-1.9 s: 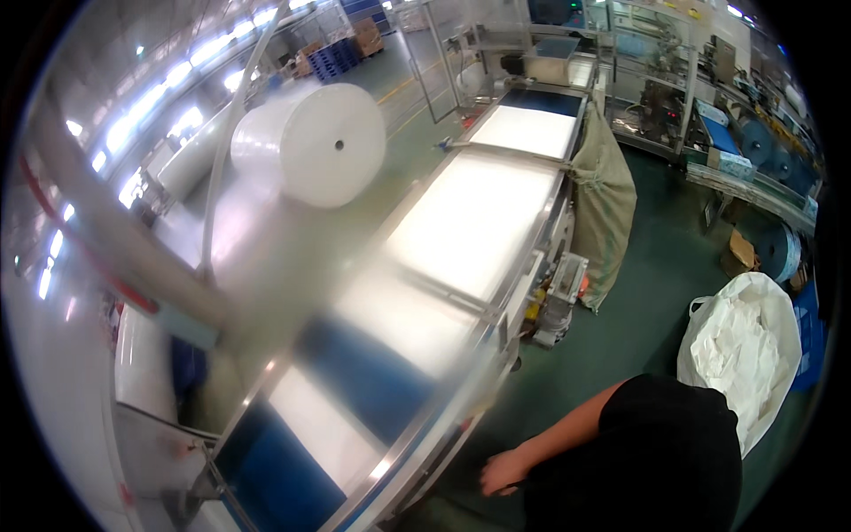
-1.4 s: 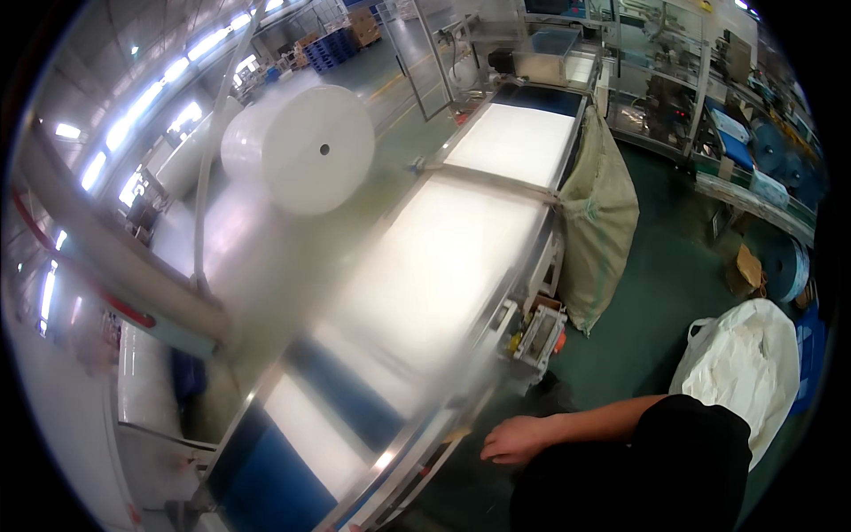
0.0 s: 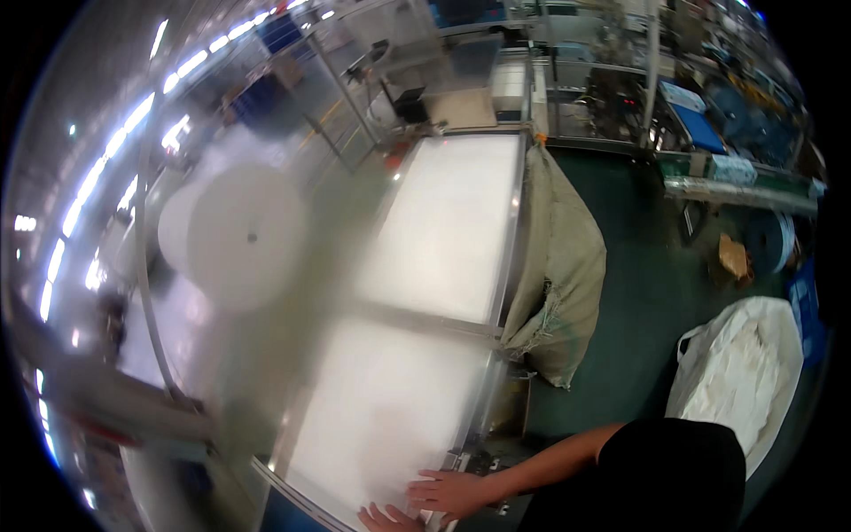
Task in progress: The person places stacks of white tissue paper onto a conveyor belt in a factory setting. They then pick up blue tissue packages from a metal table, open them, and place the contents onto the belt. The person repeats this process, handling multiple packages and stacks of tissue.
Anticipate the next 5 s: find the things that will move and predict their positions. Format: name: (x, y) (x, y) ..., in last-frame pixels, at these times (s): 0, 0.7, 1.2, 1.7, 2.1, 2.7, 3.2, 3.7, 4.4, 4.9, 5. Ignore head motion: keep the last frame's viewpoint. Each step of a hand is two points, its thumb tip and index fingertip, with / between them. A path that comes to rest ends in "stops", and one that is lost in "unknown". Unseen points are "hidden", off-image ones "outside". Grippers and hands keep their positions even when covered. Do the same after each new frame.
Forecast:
wide batch of white tissue stacks: (382, 410) (425, 298) (449, 281) (458, 266) (446, 269) (442, 256) (432, 247) (432, 247) hidden hidden hidden
left hand: (403, 505)/(376, 503) (421, 229)/(398, 224) (422, 202)/(403, 196) (417, 196)/(400, 187) (424, 192)/(434, 188) (422, 192)/(433, 185) (479, 250)/(470, 242) (571, 397)/(575, 401) (632, 524)/(638, 513) unknown
right hand: (443, 519)/(415, 500) (500, 231)/(482, 230) (494, 205)/(491, 209) (491, 199)/(484, 202) (490, 211)/(486, 213) (492, 205)/(484, 208) (587, 229)/(576, 242) (592, 310)/(586, 314) outside outside outside

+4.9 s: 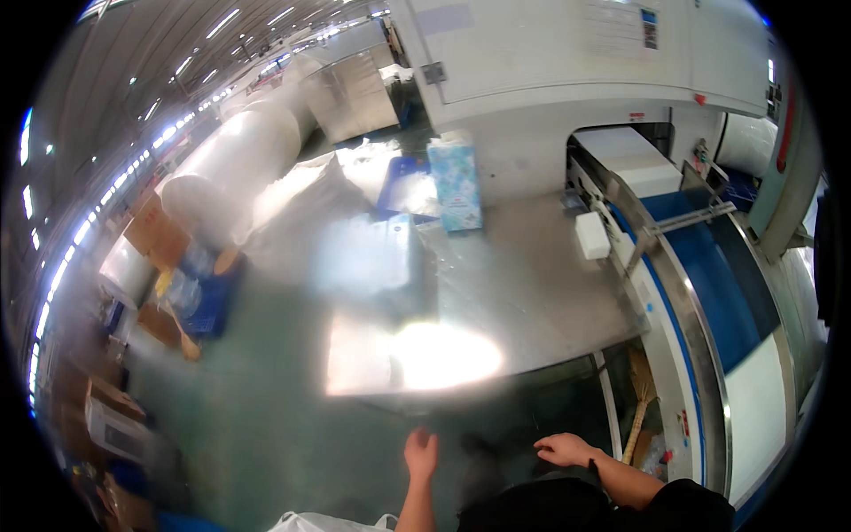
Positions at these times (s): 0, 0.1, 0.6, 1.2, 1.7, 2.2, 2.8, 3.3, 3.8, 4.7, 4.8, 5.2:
blue floral tissue package wrapper: (396, 253) (396, 253) (390, 245) (401, 278) (496, 235) (482, 238) (483, 268) (469, 300) (491, 267) (484, 284) stops
left hand: (434, 436)/(423, 431) (416, 392)/(402, 385) (394, 298)/(379, 291) (358, 361)/(343, 354) (475, 329)/(453, 294) (477, 338)/(494, 283) (472, 341)/(492, 306) (443, 363)/(451, 337) (458, 357)/(476, 324) (452, 358)/(470, 326) stops
right hand: (541, 455)/(537, 447) (532, 442)/(529, 435) (479, 391)/(480, 387) (492, 322)/(482, 327) (516, 320)/(525, 267) (507, 304)/(495, 278) (500, 321)/(504, 320) (574, 320)/(594, 316) (506, 338)/(489, 325) (520, 351)/(499, 346) (522, 352)/(500, 348) (537, 377)/(526, 371)

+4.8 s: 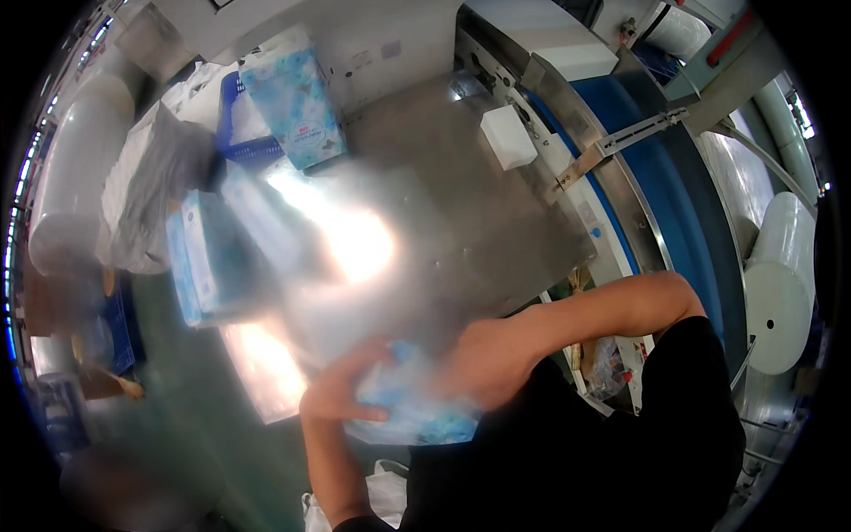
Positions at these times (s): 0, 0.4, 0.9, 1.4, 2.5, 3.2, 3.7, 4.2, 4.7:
blue floral tissue package wrapper: (412, 402) (416, 401) (419, 401) (419, 398) (412, 291) (402, 283) (427, 280) (454, 269) (495, 250)
long white tissue stack: hidden hidden hidden hidden hidden (328, 259) (345, 267) (369, 267) (397, 261)
left hand: (386, 421)/(391, 365) (385, 421)/(387, 367) (369, 419)/(375, 371) (373, 423)/(380, 364) (344, 298)/(330, 304) (459, 338)/(445, 340) (454, 329)/(442, 331) (454, 324)/(444, 325) (511, 289)/(508, 299)
right hand: (476, 396)/(444, 393) (504, 422)/(486, 412) (570, 344)/(574, 332) (470, 341)/(446, 308) (482, 297)/(464, 262) (473, 272)/(467, 264) (474, 267)/(466, 257) (475, 260)/(466, 248) (492, 246)/(493, 244)

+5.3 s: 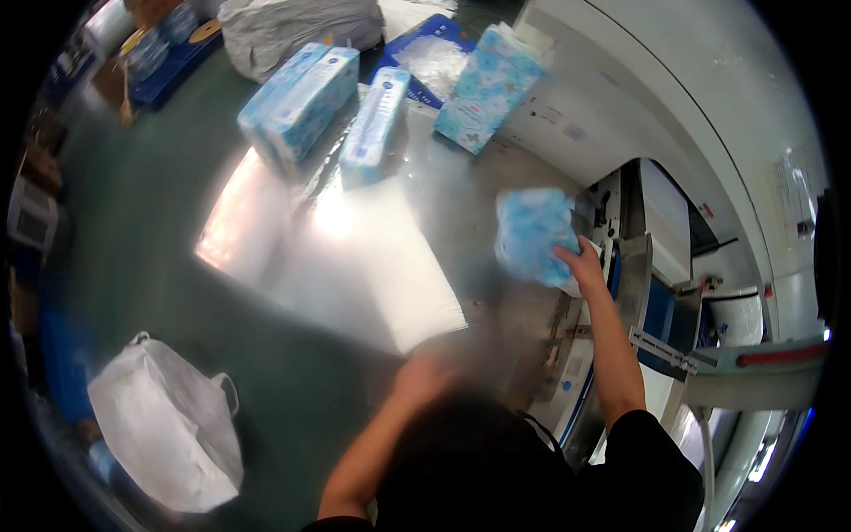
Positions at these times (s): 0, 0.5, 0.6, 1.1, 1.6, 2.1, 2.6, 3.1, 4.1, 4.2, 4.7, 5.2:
blue floral tissue package wrapper: (537, 237) (531, 178) stops
long white tissue stack: (402, 266) (401, 272) (402, 270) (401, 299) (442, 309) (438, 311) (445, 307) (440, 309) (482, 284) (494, 269) (524, 229) (540, 227)
left hand: (457, 369)/(447, 351) (355, 235)/(344, 222) (349, 210)/(332, 194) (346, 260)/(341, 248) (364, 301)/(372, 268) (376, 265)/(369, 258) (369, 309)/(377, 264) (385, 282)/(380, 271) (441, 277)/(440, 246) (460, 264)/(468, 223) (518, 218)/(547, 202) (531, 230)/(563, 219)
right hand: (555, 258)/(563, 244) (448, 340)/(437, 349) (446, 335)/(438, 342) (454, 330)/(454, 326) (470, 362)/(506, 342) (488, 357)/(501, 341) (469, 367)/(506, 338) (483, 332)/(485, 330) (494, 345)/(503, 330) (507, 344)/(510, 327) (528, 310)/(517, 297) (537, 304)/(524, 292)

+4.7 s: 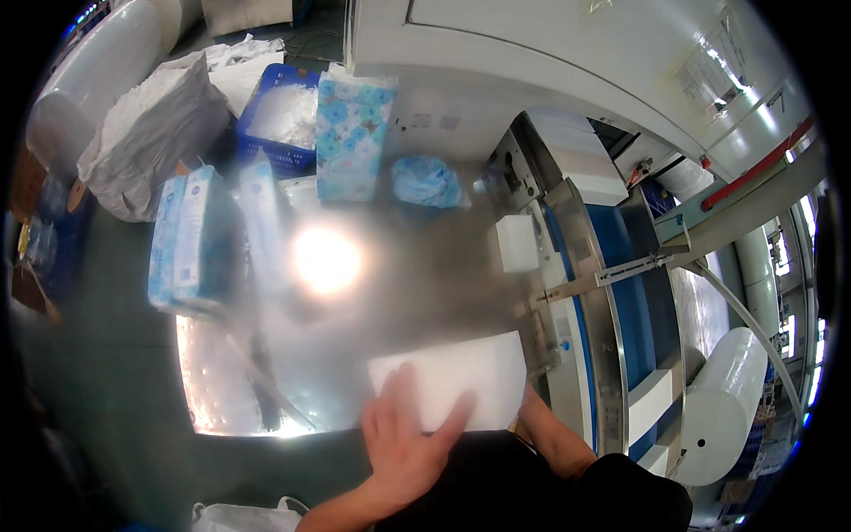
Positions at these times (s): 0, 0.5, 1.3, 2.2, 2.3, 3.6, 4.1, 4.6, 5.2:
long white tissue stack: (452, 383) (471, 378) (458, 357) (481, 370) (482, 370) (496, 395) (486, 379) (455, 348) (433, 353)
left hand: (438, 418)/(464, 391) (459, 424)/(492, 404) (414, 401)/(374, 354) (425, 427)/(399, 377) (436, 429)/(406, 380) (403, 402)/(385, 379) (403, 399)/(384, 378) (400, 371)/(385, 349) (361, 345)/(353, 343)
right hand: (499, 370)/(482, 349) (505, 359)/(488, 340) (514, 367)/(517, 333) (553, 357)/(560, 322) (554, 355)/(560, 324) (578, 378)/(583, 347) (569, 380)/(575, 347) (508, 356)/(509, 337) (488, 338)/(485, 334)

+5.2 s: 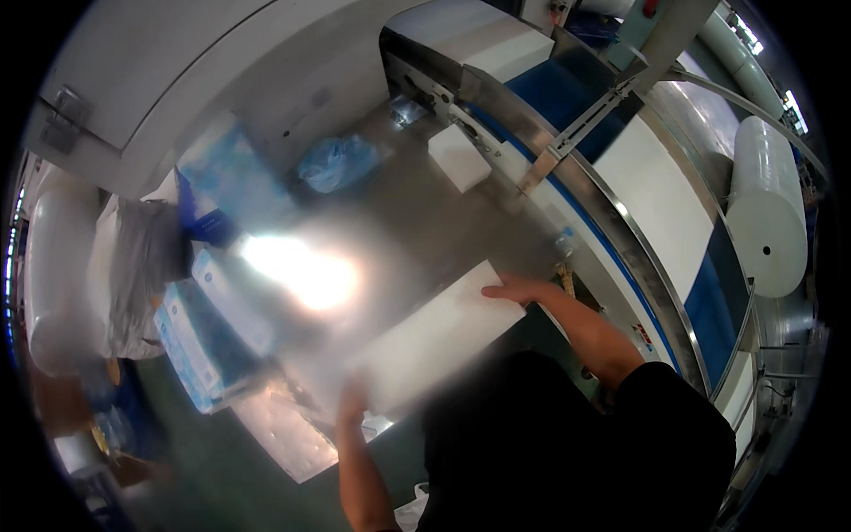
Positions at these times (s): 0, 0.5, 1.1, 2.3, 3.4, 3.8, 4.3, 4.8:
long white tissue stack: (436, 338) (435, 338) (419, 326) (445, 318) (440, 320) (440, 319) (448, 311) (436, 318)
thin bunch of white tissues: (459, 157) (459, 157) (459, 157) (459, 157) (455, 150) (457, 144) (402, 221) (375, 300)
left hand: (362, 370)/(361, 368) (392, 371)/(377, 358) (367, 328)/(348, 318) (395, 318)/(360, 304) (392, 318)/(356, 306) (392, 317)/(354, 309) (379, 314)/(361, 306) (394, 311)/(373, 298)
right hand: (482, 294)/(482, 286) (474, 312)/(475, 285) (477, 325)/(473, 297) (458, 160)/(465, 151) (458, 160)/(460, 150) (464, 145)/(466, 140) (420, 209)/(408, 214) (409, 283)/(399, 285)

